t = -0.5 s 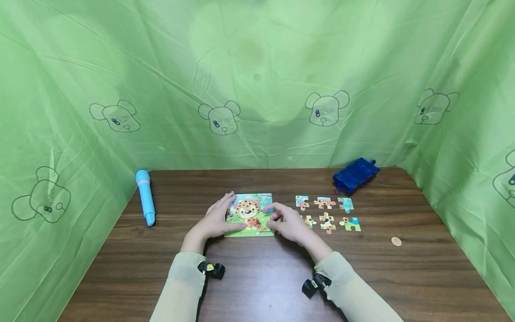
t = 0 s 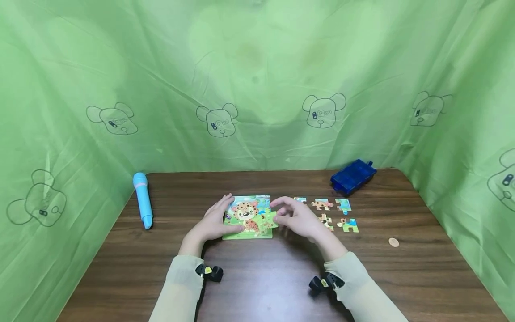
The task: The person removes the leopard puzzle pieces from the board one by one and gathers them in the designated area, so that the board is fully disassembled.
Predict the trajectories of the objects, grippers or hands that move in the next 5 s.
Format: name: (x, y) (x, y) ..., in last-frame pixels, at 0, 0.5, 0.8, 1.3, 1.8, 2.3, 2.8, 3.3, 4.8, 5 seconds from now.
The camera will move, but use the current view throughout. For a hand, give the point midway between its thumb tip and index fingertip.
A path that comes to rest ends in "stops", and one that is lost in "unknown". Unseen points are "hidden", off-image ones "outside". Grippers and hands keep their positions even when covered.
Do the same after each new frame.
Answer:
green corner puzzle piece with leopard tail: (270, 221) (310, 218) (328, 227) (349, 244) (356, 246) stops
right hand: (271, 214) (310, 213) (331, 222) (351, 239) (358, 242) (357, 242) (361, 246) (361, 245) (252, 227) (252, 228)

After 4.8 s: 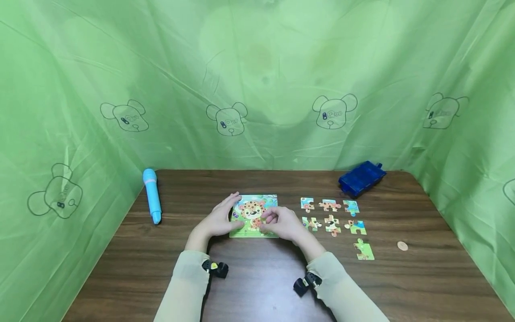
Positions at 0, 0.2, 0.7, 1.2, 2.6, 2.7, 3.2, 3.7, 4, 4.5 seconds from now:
puzzle piece with orange leopard body: (255, 229) (255, 229) (255, 229) (254, 229) (255, 226) (256, 224) (270, 215) (305, 216) (324, 219) (335, 233)
right hand: (259, 226) (259, 227) (258, 227) (258, 228) (259, 223) (260, 221) (270, 213) (308, 214) (328, 218) (341, 231)

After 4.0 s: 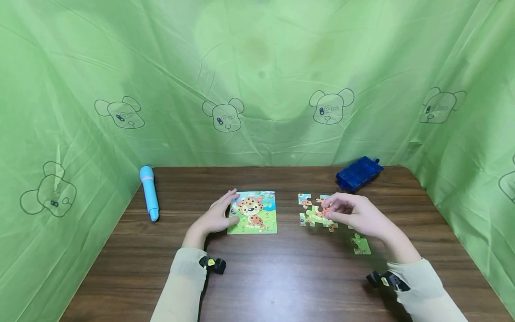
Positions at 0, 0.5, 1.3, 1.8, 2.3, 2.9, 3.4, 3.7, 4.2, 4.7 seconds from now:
puzzle piece with orange leopard body: (320, 216) (332, 229) (332, 243) stops
right hand: (325, 214) (338, 227) (337, 241) (340, 241) (339, 241) (318, 226) (283, 217) (271, 212) (244, 220) (240, 223)

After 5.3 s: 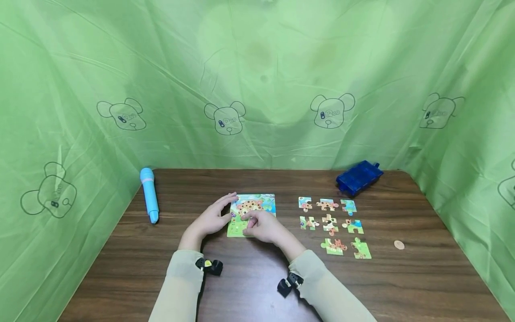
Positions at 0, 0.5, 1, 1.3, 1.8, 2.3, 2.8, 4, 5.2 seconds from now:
green grass corner puzzle piece: (236, 229) (236, 228) (236, 227) (236, 227) (236, 227) (237, 226) (254, 212) (302, 234) (309, 243)
right hand: (241, 228) (241, 229) (241, 229) (241, 226) (240, 225) (240, 224) (257, 209) (306, 231) (312, 239)

